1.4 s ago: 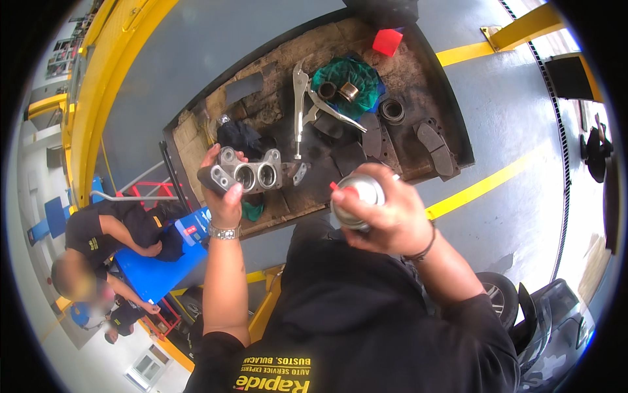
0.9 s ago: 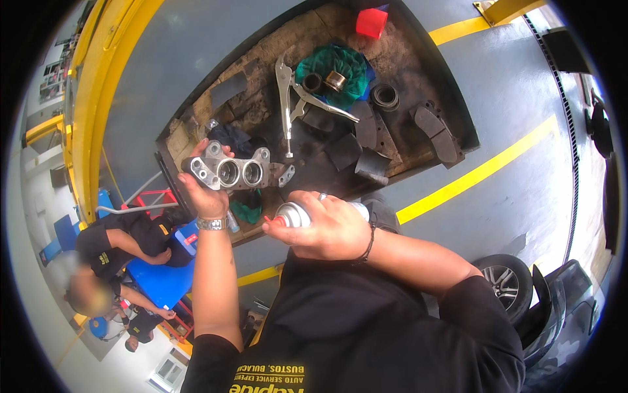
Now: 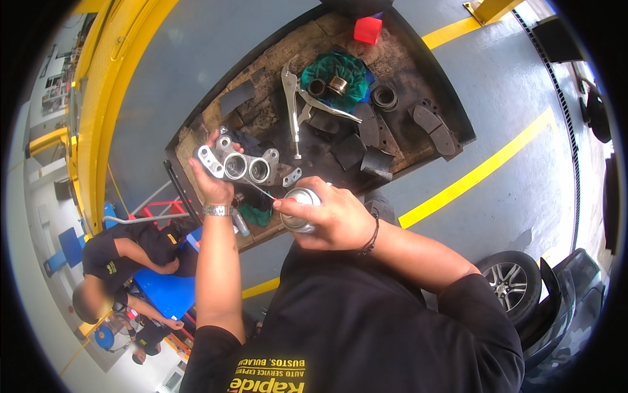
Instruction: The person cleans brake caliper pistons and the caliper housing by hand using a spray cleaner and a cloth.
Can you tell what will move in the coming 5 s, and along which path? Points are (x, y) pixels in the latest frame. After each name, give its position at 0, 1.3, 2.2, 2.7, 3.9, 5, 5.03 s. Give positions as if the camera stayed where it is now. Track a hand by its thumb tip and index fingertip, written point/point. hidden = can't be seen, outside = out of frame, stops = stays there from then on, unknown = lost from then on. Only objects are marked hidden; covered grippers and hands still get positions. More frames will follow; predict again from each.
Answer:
metal twin-bore brake caliper housing: (247, 168) (248, 168) (249, 176) (250, 175) (257, 192) stops
aerosol spray can with red nozzle: (306, 210) (330, 204) (329, 213) (349, 203) (438, 54) stops
dark piece of abrasive cloth: (377, 163) (377, 163) (377, 163) (377, 163) (370, 165) (404, 148) (405, 146)
left hand: (183, 160)/(219, 132) (188, 153)/(215, 138) (187, 176)/(213, 148) (192, 170)/(215, 147) (217, 209)/(221, 175) (238, 232)/(232, 180) (237, 232)/(231, 179)
right hand: (303, 232)/(275, 206) (318, 230)/(285, 216) (329, 235)/(299, 214) (345, 225)/(328, 200) (373, 178)/(377, 165) (403, 165)/(405, 142) (404, 164)/(407, 140)

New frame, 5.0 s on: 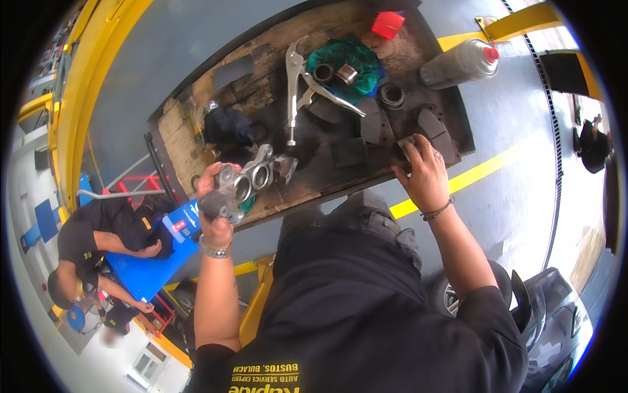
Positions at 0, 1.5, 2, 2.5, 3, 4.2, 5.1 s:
metal twin-bore brake caliper housing: (251, 182) hidden (252, 177) (252, 177) (251, 179) (248, 181) (238, 183)
dark piece of abrasive cloth: (406, 148) (407, 169) (408, 166) (406, 162) (406, 171) (361, 177) (256, 185)
right hand: (401, 165)/(408, 142) (404, 181)/(409, 173) (407, 189)/(411, 179) (412, 179)/(411, 174) (408, 169)/(408, 166) (365, 181)/(359, 171) (265, 203)/(245, 188)

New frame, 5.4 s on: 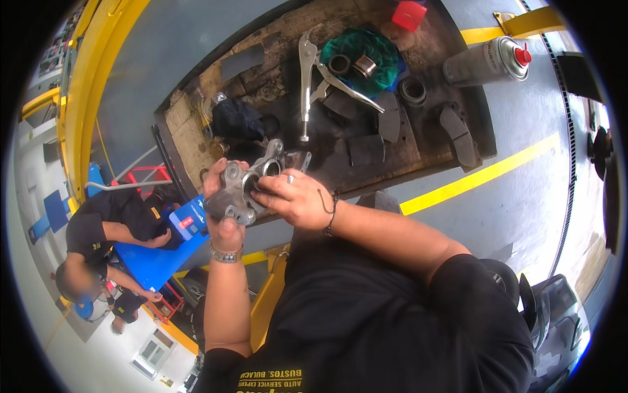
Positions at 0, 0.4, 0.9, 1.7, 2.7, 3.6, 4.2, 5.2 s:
metal twin-bore brake caliper housing: (258, 178) (256, 178) (256, 177) (258, 172) (263, 171) (263, 171) (268, 167) (284, 123)
left hand: (226, 225)/(222, 159) (225, 222)/(222, 157) (220, 219)/(220, 155) (232, 218)/(226, 154) (242, 213)/(237, 151) (244, 208)/(240, 149) (251, 215)/(245, 149) (277, 122)/(268, 89)
right hand: (279, 208)/(258, 195) (279, 203)/(259, 190) (284, 193)/(258, 186) (275, 213)/(247, 188) (277, 218)/(249, 187) (284, 204)/(253, 188) (290, 201)/(255, 186) (293, 149)/(285, 133)

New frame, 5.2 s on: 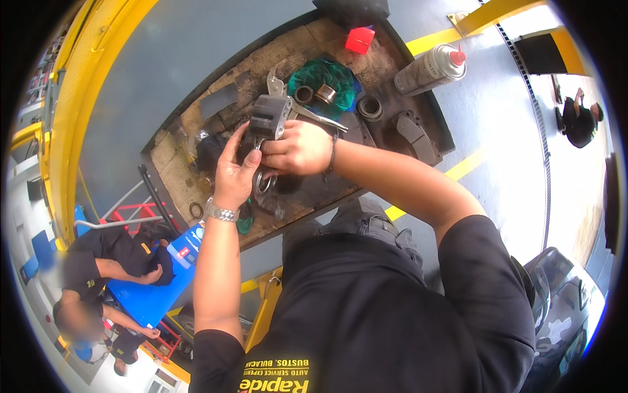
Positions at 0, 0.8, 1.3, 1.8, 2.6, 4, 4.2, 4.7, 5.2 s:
metal twin-bore brake caliper housing: (262, 152) (206, 217) (189, 237) (207, 243) (220, 224) (217, 246) (235, 248) (234, 253) (213, 242)
dark piece of abrasive cloth: hidden hidden (211, 221) (239, 229) hidden (252, 235) (253, 231) (255, 222) (258, 213)
left hand: (257, 152)/(245, 123) (174, 211)/(160, 183) (210, 269)/(181, 195) (242, 278)/(207, 189) (246, 257)/(225, 177) (245, 271)/(229, 198) (262, 274)/(235, 195) (260, 244)/(235, 202) (236, 256)/(220, 188)
right hand: (272, 174)/(264, 161) (188, 222)/(192, 216) (225, 243)/(210, 232) (257, 264)/(221, 226) (291, 234)/(245, 213) (263, 258)/(257, 244) (259, 226)/(261, 234) (250, 246)/(270, 245) (252, 239)/(261, 237)

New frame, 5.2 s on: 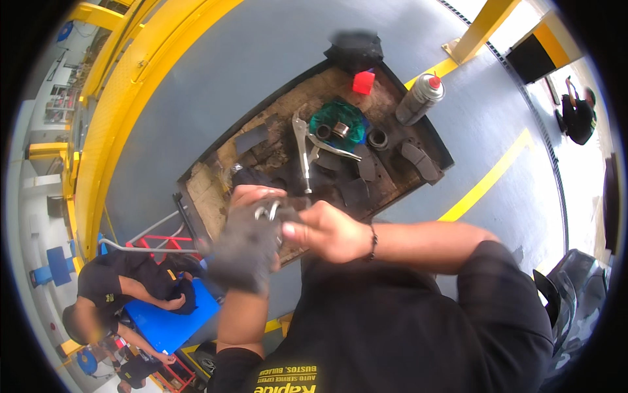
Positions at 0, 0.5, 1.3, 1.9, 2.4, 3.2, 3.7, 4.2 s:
metal twin-bore brake caliper housing: (255, 231) (273, 201) (246, 208) (248, 209) (261, 215) (282, 210) (259, 227) (279, 220)
dark piece of abrasive cloth: (291, 214) (291, 214) (322, 172) (298, 203) (276, 230) (295, 232) (299, 226) (285, 217)
left hand: (274, 241)/(263, 190) (270, 212)/(281, 186) (223, 209)/(245, 189) (210, 193)/(247, 183) (234, 201)/(259, 191) (268, 208)/(284, 196) (282, 255)/(268, 190) (284, 243)/(271, 192)
right hand: (286, 234)/(293, 236) (295, 222)/(306, 228) (349, 181)/(325, 171) (329, 224)/(310, 216) (304, 240)/(292, 235) (327, 233)/(320, 219) (305, 214)/(297, 224) (326, 221)/(295, 217)

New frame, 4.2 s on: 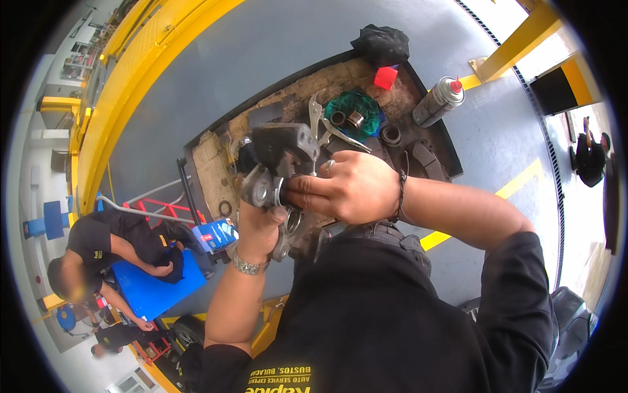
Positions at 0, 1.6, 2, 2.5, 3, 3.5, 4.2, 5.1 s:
metal twin-bore brake caliper housing: (280, 192) (276, 187) (268, 178) (274, 179) (274, 179) (282, 196) (260, 193) (265, 175)
dark piece of abrasive cloth: (286, 191) hidden hidden hidden hidden (286, 180) (275, 203) hidden
left hand: (281, 214)/(276, 164) (273, 207)/(265, 162) (263, 198)/(253, 152) (266, 161)/(276, 158) (268, 157)/(283, 162) (271, 180)/(286, 188) (245, 212)/(241, 171) (258, 164)/(252, 157)
right hand: (327, 202)/(297, 192) (318, 210)/(283, 189) (314, 203)/(271, 180) (306, 170)/(273, 161) (305, 184)/(278, 167) (303, 198)/(287, 187) (284, 229)/(274, 207) (306, 208)/(273, 198)

